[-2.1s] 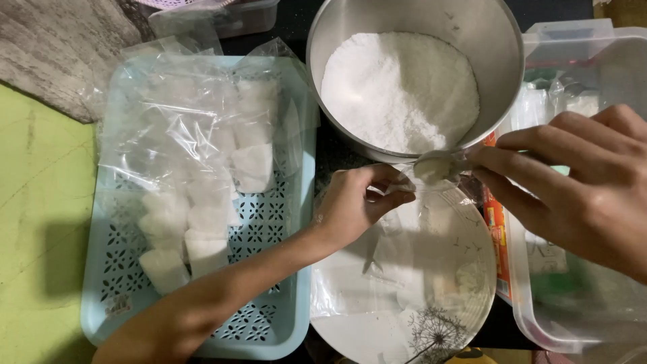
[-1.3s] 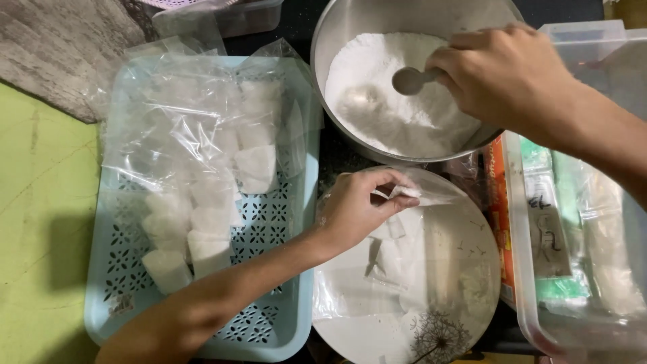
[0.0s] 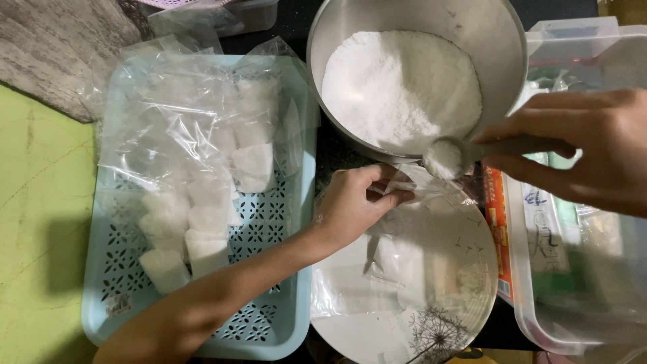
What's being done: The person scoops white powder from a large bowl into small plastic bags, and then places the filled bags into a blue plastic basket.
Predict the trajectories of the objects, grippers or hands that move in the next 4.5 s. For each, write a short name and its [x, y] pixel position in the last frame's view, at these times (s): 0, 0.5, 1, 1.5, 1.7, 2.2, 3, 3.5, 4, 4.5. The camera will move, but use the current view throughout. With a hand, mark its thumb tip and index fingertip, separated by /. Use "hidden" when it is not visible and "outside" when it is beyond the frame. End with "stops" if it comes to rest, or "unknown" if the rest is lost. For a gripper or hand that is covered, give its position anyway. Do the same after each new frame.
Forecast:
gray plastic measuring spoon: [469, 153] [459, 166] [448, 172] [406, 78] [395, 111] [434, 125] [474, 162] [450, 173] [465, 164] [471, 187]
right hand: [489, 163]/[473, 142] [478, 170]/[477, 153] [492, 164]/[458, 159] [451, 54]/[411, 65] [414, 99]/[405, 103] [453, 118]/[439, 114] [490, 170]/[484, 147] [470, 176]/[464, 157] [492, 170]/[506, 162] [456, 196]/[442, 172]

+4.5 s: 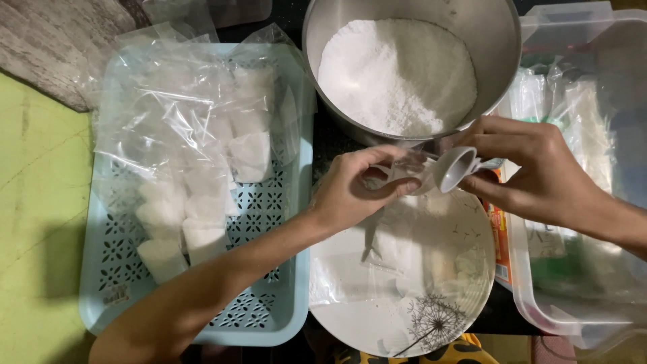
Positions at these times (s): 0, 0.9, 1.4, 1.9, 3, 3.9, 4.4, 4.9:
gray plastic measuring spoon: [467, 167] [573, 144] [521, 139] [558, 96] [458, 174] [435, 224] [431, 254] [418, 234]
small clear bag filled with powder: [399, 217] [431, 180] [418, 177] [426, 181] [244, 159] [247, 170] stops
small clear plastic bag: [356, 278] [356, 278] [356, 278] [356, 278] [356, 278] [356, 278] [356, 278] [376, 265]
left hand: [410, 191]/[412, 156] [426, 212]/[413, 214] [409, 213]/[408, 182] [419, 211]/[388, 201] [250, 144]/[253, 152] [373, 221]/[387, 223] [383, 219]/[401, 220] [422, 215]/[418, 205]
right hand: [453, 177]/[439, 153] [488, 163]/[491, 160] [465, 165]/[463, 158] [487, 129]/[482, 126] [434, 200]/[418, 193] [444, 220]/[416, 214] [455, 260]/[456, 232] [435, 223]/[422, 202]

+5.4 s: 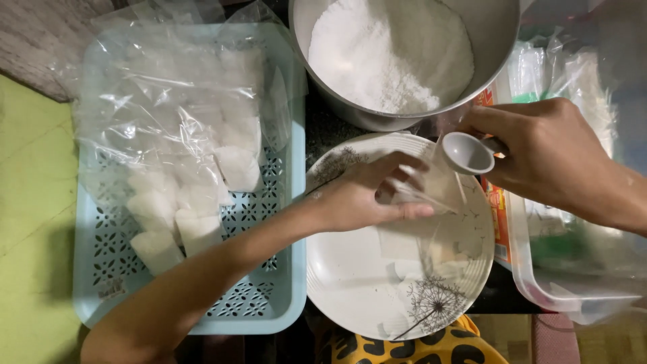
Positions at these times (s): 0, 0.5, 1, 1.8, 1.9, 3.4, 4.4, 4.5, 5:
gray plastic measuring spoon: [477, 152] [443, 198] [421, 193] [422, 169] [427, 166] [446, 159] [452, 166] [451, 169] [443, 169]
small clear plastic bag: [420, 192] [347, 192] [370, 204] [388, 179] [390, 179] [396, 181] stops
left hand: [426, 213]/[428, 174] [368, 161]/[362, 168] [387, 197]/[399, 189] [387, 170]/[399, 154] [388, 173]/[400, 156] [400, 174]/[402, 157] [388, 182]/[390, 180] [391, 185]/[400, 177] [398, 185]/[390, 193]
right hand: [464, 145]/[459, 136] [448, 194]/[465, 180] [415, 208]/[393, 173] [397, 183]/[400, 162] [396, 175]/[398, 161] [412, 155]/[409, 153] [420, 157]/[406, 160] [411, 173]/[404, 164] [419, 163]/[399, 159]

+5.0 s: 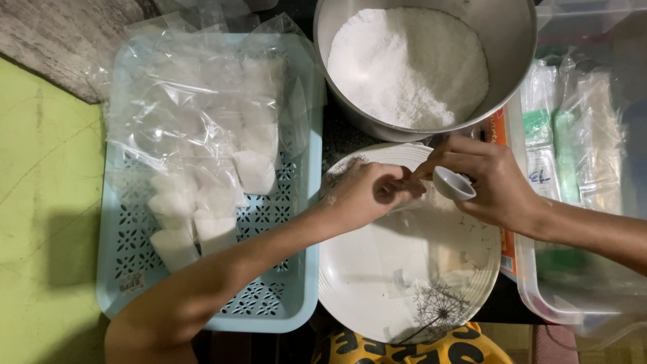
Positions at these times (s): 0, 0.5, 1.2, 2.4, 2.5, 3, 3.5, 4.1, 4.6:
gray plastic measuring spoon: [456, 183] [460, 171] [463, 179] [461, 192] [459, 195] [436, 216] [436, 207] [413, 40] [391, 86]
small clear plastic bag: [406, 196] [405, 195] [405, 198] [404, 207] [404, 208] [392, 224] [387, 222] [393, 225] [392, 224]
left hand: [410, 196]/[402, 203] [413, 193]/[414, 185] [421, 198]/[415, 187] [414, 209]/[407, 197] [409, 209]/[405, 198] [398, 210]/[390, 201] [387, 215]/[384, 203] [392, 209]/[385, 193] [391, 208]/[385, 193]
right hand: [432, 176]/[413, 172] [417, 193]/[415, 150] [417, 185]/[417, 161] [423, 189]/[417, 181] [422, 195]/[413, 184] [405, 218]/[398, 190] [428, 207]/[415, 184] [437, 50]/[432, 37] [408, 76]/[428, 87]

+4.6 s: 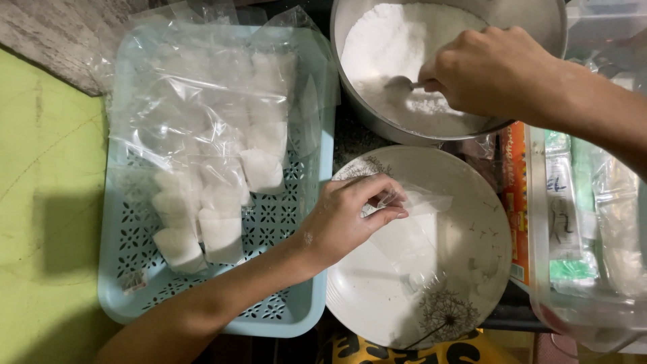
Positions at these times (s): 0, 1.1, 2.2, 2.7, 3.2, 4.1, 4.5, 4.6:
gray plastic measuring spoon: [408, 86] [441, 101] [453, 170] [430, 190] [418, 57] [444, 89] [459, 162] [460, 167]
left hand: [408, 215]/[402, 201] [405, 215]/[401, 200] [402, 210]/[395, 197] [408, 209]/[394, 198] [401, 207]/[396, 191] [403, 212]/[398, 190] [399, 209]/[388, 190] [400, 207]/[392, 189]
right hand: [428, 76]/[447, 88] [460, 106]/[461, 99] [465, 170]/[477, 154] [454, 188]/[458, 179] [444, 39]/[430, 42] [464, 89]/[464, 83] [470, 168]/[465, 148] [470, 170]/[466, 150]

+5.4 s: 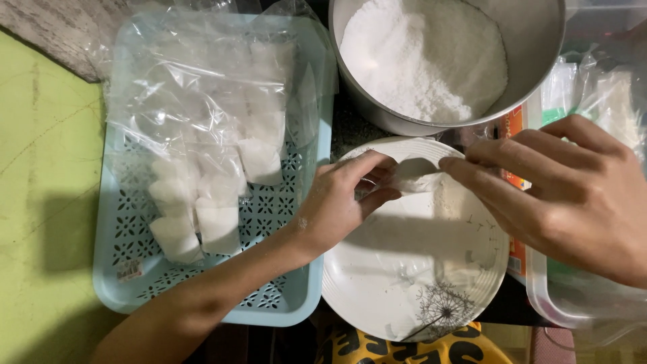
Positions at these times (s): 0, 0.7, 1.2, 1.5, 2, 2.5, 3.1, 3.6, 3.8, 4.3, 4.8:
gray plastic measuring spoon: [430, 172] [407, 70] [433, 106] [443, 87] [462, 132] [448, 163] [439, 146] [412, 65] [408, 86] [446, 91] [450, 159]
small clear plastic bag: [402, 222] [390, 217] [392, 218] [392, 220] [388, 220] [390, 220] stops
left hand: [405, 196]/[396, 171] [399, 195]/[397, 173] [399, 195]/[398, 175] [398, 197]/[396, 175] [396, 197]/[390, 176] [399, 198]/[394, 178] [396, 199]/[396, 173] [399, 198]/[393, 171] [399, 199]/[395, 175] [400, 197]/[396, 173] [395, 198]/[381, 181]
right hand: [469, 170]/[452, 159] [434, 47]/[417, 57] [463, 97]/[457, 101] [462, 86]/[459, 76] [482, 150]/[468, 122] [463, 167]/[464, 146] [484, 155]/[467, 141] [471, 53]/[434, 64] [452, 68]/[418, 75] [474, 89]/[463, 78] [480, 164]/[460, 142]

